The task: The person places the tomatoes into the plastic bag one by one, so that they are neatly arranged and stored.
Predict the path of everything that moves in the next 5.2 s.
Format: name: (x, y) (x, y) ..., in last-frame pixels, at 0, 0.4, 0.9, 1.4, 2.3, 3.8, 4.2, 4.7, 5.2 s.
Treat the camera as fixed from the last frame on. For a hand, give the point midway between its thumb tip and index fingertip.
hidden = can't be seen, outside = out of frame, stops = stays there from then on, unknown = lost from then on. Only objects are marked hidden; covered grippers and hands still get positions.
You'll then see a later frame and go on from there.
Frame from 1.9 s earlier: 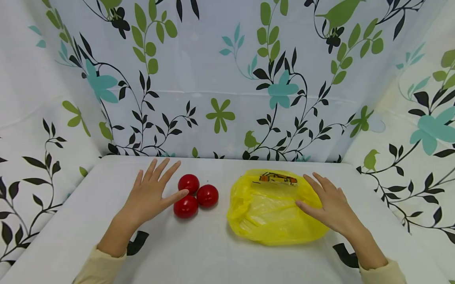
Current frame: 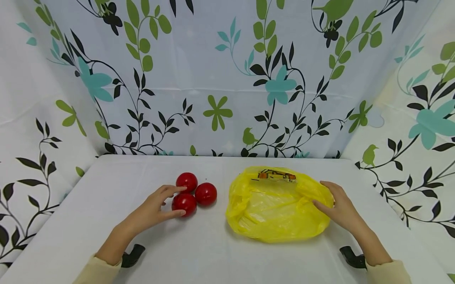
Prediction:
red tomato: (184, 205) (184, 205) (184, 205) (185, 205) (185, 203) (207, 196) (216, 195) (228, 193) (242, 194)
left hand: (182, 200) (185, 205) (187, 205) (187, 207) (188, 204) (209, 198) (219, 199) (230, 195) (243, 197)

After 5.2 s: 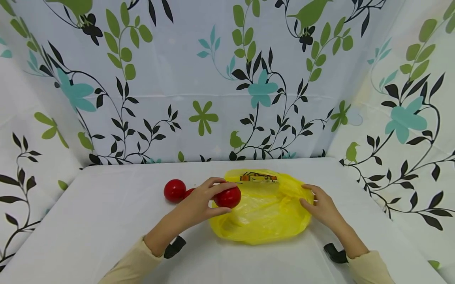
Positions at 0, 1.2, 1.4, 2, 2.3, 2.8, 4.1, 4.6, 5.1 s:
red tomato: (227, 196) (238, 192) stops
left hand: (229, 198) (242, 193) (242, 193) (240, 192) (240, 193) (239, 193) (226, 191) (212, 188) (193, 188)

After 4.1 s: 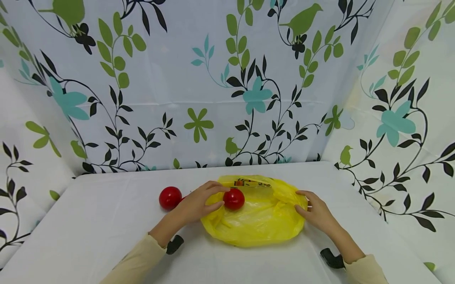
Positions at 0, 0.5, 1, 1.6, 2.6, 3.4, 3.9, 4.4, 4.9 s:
left hand: (222, 197) (208, 195) (189, 195) (175, 194) (172, 198) (171, 198) (170, 196) (169, 193) (171, 190)

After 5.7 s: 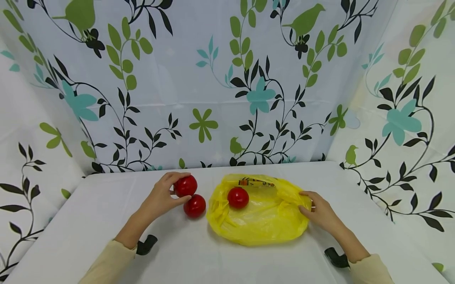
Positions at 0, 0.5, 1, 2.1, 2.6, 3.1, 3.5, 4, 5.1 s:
red tomato: (185, 186) (197, 187) (208, 190) (245, 201) (252, 201) (256, 202) (259, 204) (260, 207) (259, 208)
left hand: (187, 186) (199, 188) (209, 191) (247, 203) (255, 202) (259, 203) (262, 206) stops

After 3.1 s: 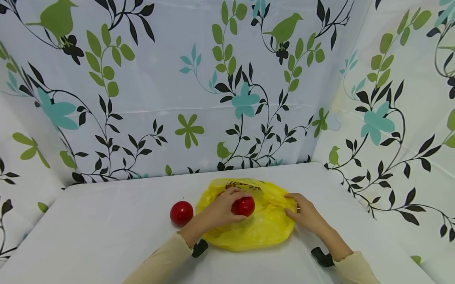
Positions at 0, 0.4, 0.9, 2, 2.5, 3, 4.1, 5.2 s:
left hand: (246, 207) (249, 210) (250, 212) (247, 212) (239, 210) (224, 201) (186, 207) (181, 210)

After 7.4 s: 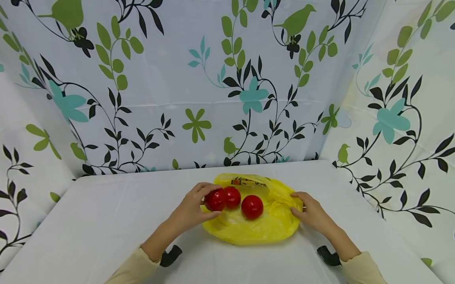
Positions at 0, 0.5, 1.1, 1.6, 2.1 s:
red tomato: (215, 200) (226, 208) (231, 217) stops
left hand: (218, 200) (228, 209) (233, 217) stops

